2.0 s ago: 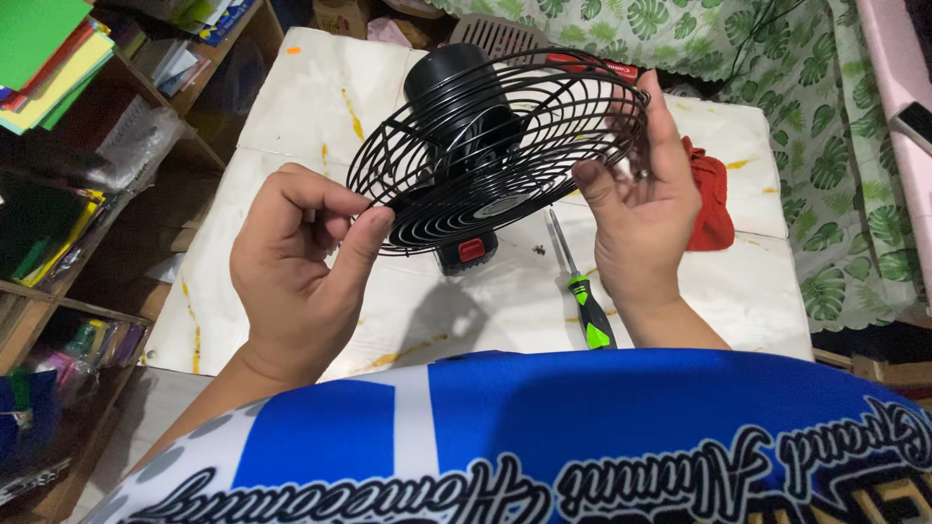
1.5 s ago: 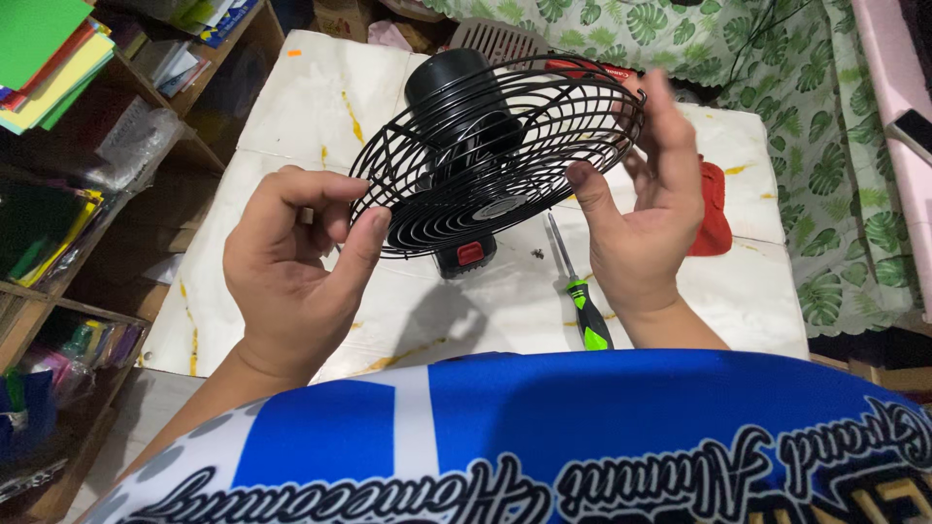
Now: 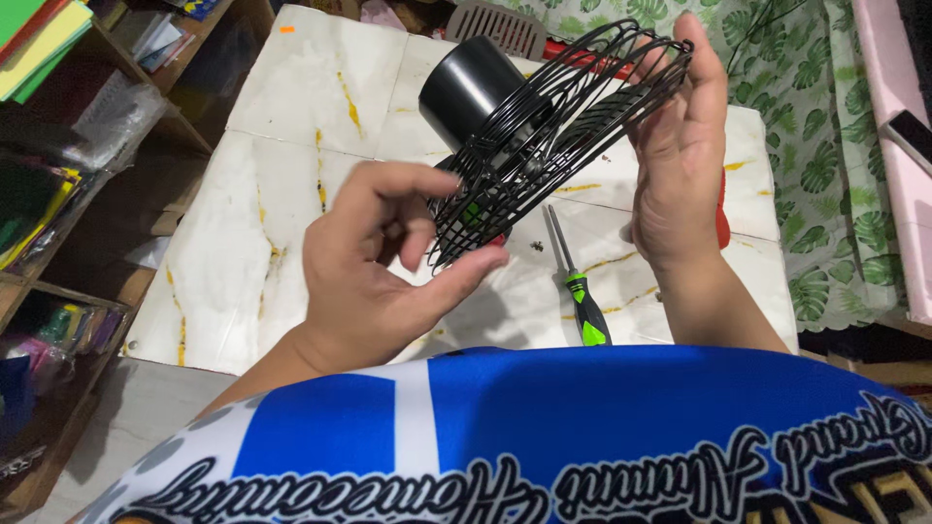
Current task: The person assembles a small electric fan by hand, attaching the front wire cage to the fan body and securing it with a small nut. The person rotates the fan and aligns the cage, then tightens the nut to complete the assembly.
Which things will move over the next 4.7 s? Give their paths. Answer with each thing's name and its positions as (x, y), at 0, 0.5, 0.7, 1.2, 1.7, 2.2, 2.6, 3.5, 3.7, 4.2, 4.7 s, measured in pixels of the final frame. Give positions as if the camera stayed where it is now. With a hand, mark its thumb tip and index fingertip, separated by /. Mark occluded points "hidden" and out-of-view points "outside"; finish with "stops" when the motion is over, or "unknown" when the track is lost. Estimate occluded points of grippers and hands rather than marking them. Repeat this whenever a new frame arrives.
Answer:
black electric fan body with rear cage: (492, 124) (510, 109) (507, 107) (509, 114) (495, 106) (509, 120) (507, 89) stops
black front wire cage: (571, 157) (592, 131) (590, 134) (591, 148) (596, 154) (610, 153) (598, 156) (595, 152) (595, 153) (597, 157) (600, 160)
left hand: (498, 247)/(452, 189) (581, 188)/(548, 52) (575, 186)/(541, 64) (554, 219)/(551, 63) (568, 191)/(544, 78) (579, 205)/(554, 73) (592, 154)/(570, 76) (561, 200)/(563, 89) (566, 194)/(567, 88) (579, 194)/(561, 99) (583, 210)/(569, 96)
right hand: (670, 110)/(690, 40) (661, 136)/(650, 100) (640, 156)/(626, 122) (597, 164)/(644, 124) (595, 175)/(573, 158) (627, 151)/(554, 156) (598, 168)/(557, 177) (599, 168)/(563, 169) (594, 164)/(555, 168) (587, 164)/(542, 172) (598, 178)/(563, 175)

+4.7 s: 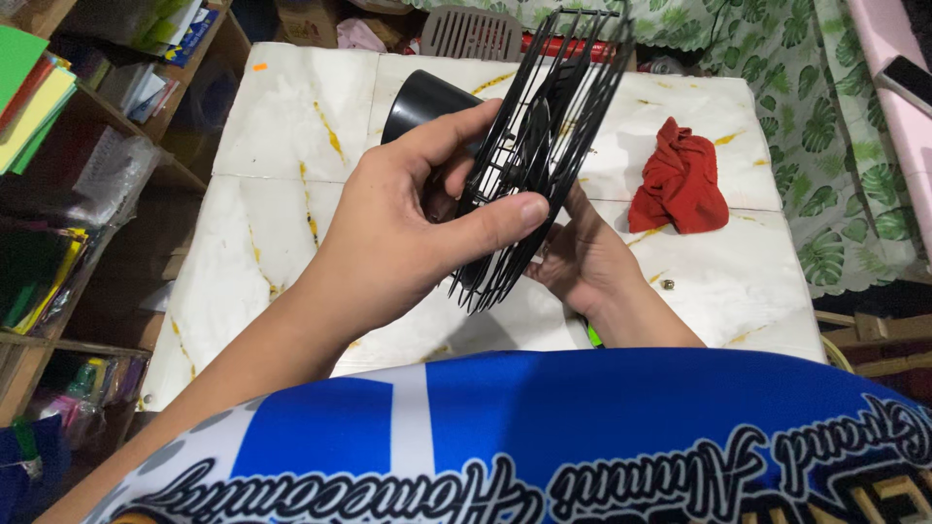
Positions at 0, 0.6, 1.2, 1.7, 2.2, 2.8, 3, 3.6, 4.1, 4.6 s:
black electric fan body with rear cage: (454, 111) (452, 108) (450, 103) (452, 109) (450, 110) (451, 112) (452, 113) (451, 115) (457, 113) (472, 119)
left hand: (533, 216)/(516, 108) (525, 234)/(515, 105) (532, 213)/(515, 105) (527, 273)/(501, 101) (525, 258)/(499, 104) (527, 249)/(500, 108) (528, 248)/(501, 111) (530, 260)/(493, 112) (535, 246)/(493, 114) (540, 247)/(501, 117)
right hand: (570, 179)/(536, 179) (564, 185)/(543, 174) (561, 183)/(537, 172) (553, 190)/(522, 189) (561, 187)/(538, 179) (562, 193)/(535, 184) (562, 190)/(530, 186) (561, 197)/(538, 188) (647, 142)/(627, 154) (618, 142)/(602, 155)

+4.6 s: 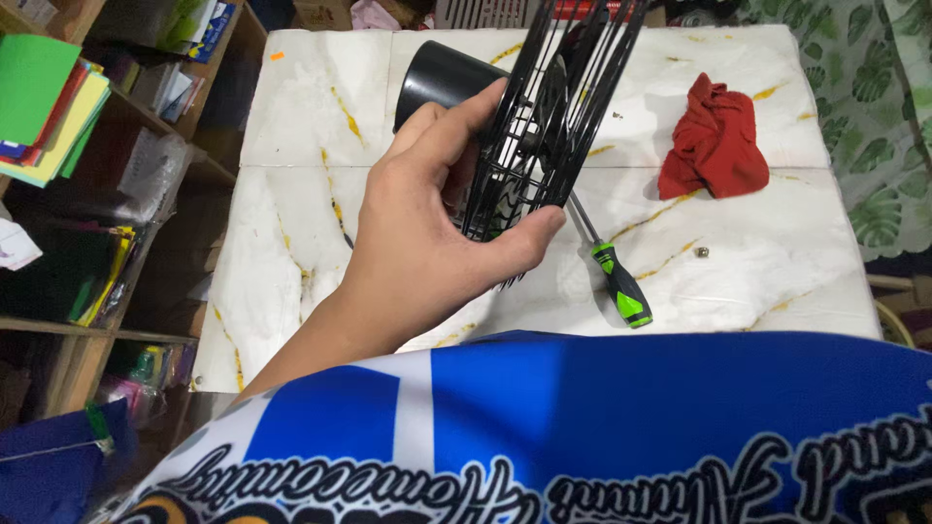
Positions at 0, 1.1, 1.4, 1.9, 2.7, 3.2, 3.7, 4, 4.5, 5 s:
black electric fan body with rear cage: (467, 90) (479, 106) (477, 107) (467, 128) stops
black front wire cage: (581, 124) (539, 122) (545, 127) (553, 128) (553, 128) (553, 128) (553, 128) (553, 128) (553, 128) (575, 124)
small metal clip: hidden hidden hidden hidden hidden hidden (583, 11) (598, 32) (580, 161) (576, 153)
left hand: (550, 223)/(497, 85) (518, 231)/(480, 85) (518, 247)/(476, 93) (399, 134)/(389, 52) outside outside outside (569, 4)/outside (496, 112)/(479, 90) (523, 157)/(507, 122)
right hand: (630, 103)/(614, 119) (538, 194)/(500, 199) (544, 189)/(507, 199) (578, 185)/(550, 186) outside (616, 19)/outside (607, 62)/(635, 8) (607, 65)/(639, 19) (590, 175)/(609, 146) (589, 167)/(608, 140)

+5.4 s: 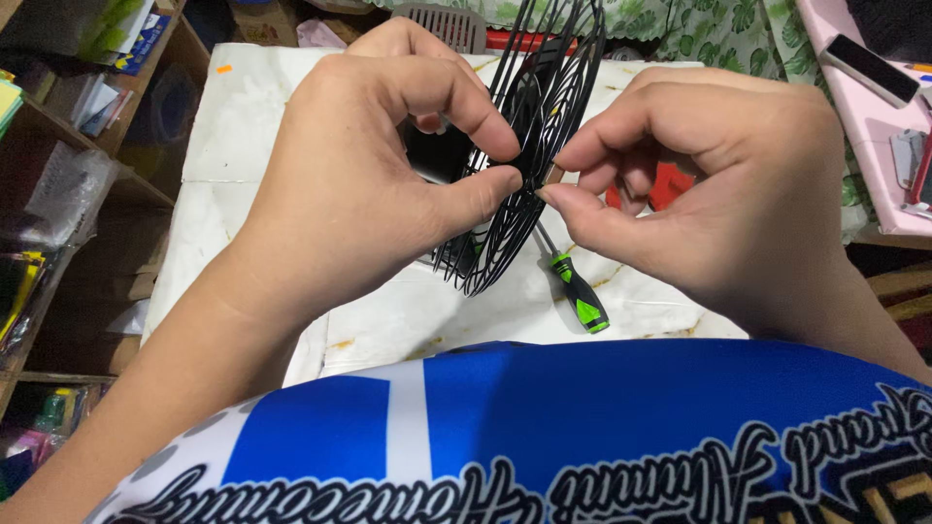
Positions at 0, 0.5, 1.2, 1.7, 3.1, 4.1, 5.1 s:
black electric fan body with rear cage: (454, 148) (454, 148) (454, 148) (432, 97) (425, 92) (461, 151) (427, 111)
black front wire cage: (545, 146) (549, 145) (554, 142) (549, 144) (519, 137) (536, 128) (538, 129)
small metal clip: (550, 176) (546, 173) (549, 177) (553, 178) hidden hidden (518, 292)
left hand: (506, 188)/(497, 152) (508, 191)/(494, 158) (535, 217)/(511, 171) (540, 223)/(490, 160) (535, 192)/(488, 159) (521, 180)/(460, 108) (529, 185)/(471, 85)
right hand: (559, 189)/(578, 164) (552, 186)/(576, 162) (557, 191)/(577, 160) (562, 194)/(580, 167) (561, 171)/(550, 151) (537, 301)/(523, 290) (573, 106)/(520, 102)

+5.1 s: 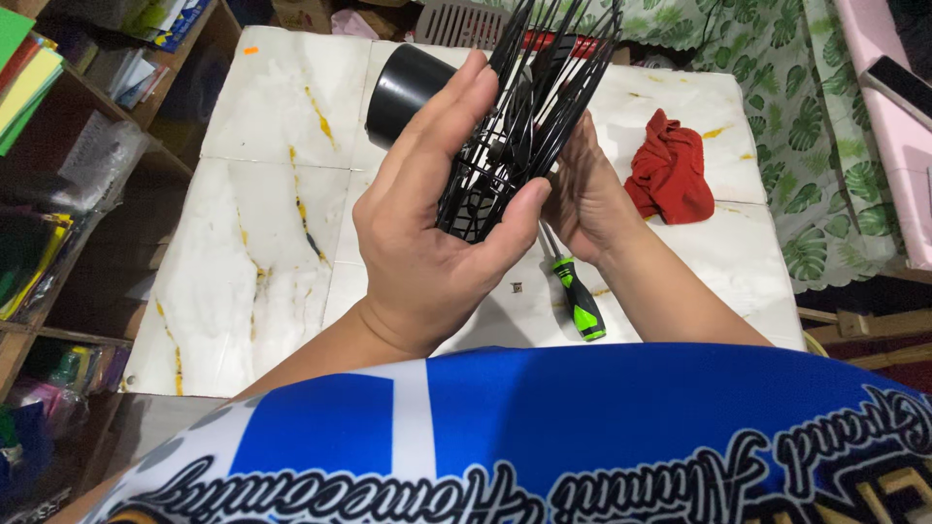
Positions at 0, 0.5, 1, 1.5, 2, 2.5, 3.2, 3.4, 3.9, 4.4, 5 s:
black electric fan body with rear cage: (437, 105) (439, 109) (440, 111) (430, 107) (426, 110) (416, 106) (418, 105) (448, 118) (453, 114) (464, 134) (464, 134)
left hand: (534, 184)/(480, 81) (547, 200)/(496, 159) (542, 230)/(524, 148) (556, 220)/(558, 120) (561, 232)/(552, 131) (552, 213)/(563, 123) (523, 226)/(478, 131) (518, 233)/(486, 178) (540, 233)/(487, 190) (422, 266)/(425, 257) (443, 273)/(472, 273)
right hand: (587, 109)/(535, 103) (594, 115)/(561, 89) (576, 129)/(566, 91) (610, 107)/(571, 79) (606, 109)/(569, 89) (598, 120)/(563, 105) (598, 125)/(556, 105) (590, 123)/(554, 102) (598, 124)/(551, 105) stops

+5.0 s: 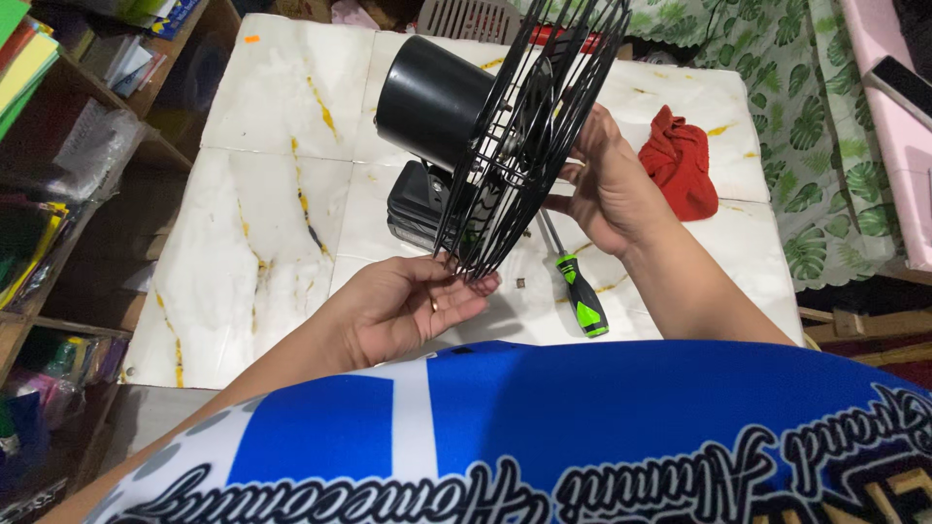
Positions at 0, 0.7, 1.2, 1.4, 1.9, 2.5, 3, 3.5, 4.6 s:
black front wire cage: (558, 134) (567, 149) (561, 140) (557, 138) (559, 145) (553, 163) (565, 182) (537, 177) (544, 173)
small metal clip: (520, 282) (520, 282) (520, 282) (520, 282) (520, 282) (520, 282) hidden hidden (580, 182)
left hand: (444, 267)/(474, 267) (462, 279)/(481, 263) (463, 280)/(496, 269) (463, 285)/(495, 275) (465, 284)/(481, 273) (460, 289)/(495, 293) (474, 294)/(495, 298) (473, 300)/(497, 303) (474, 289)/(489, 293)
right hand: (610, 116)/(562, 99) (587, 130)/(554, 118) (591, 119)/(555, 129) (586, 121)/(550, 132) (598, 100)/(546, 114) (590, 118)/(533, 132) (509, 268)/(505, 255) (522, 273)/(518, 268) (602, 195)/(602, 173)

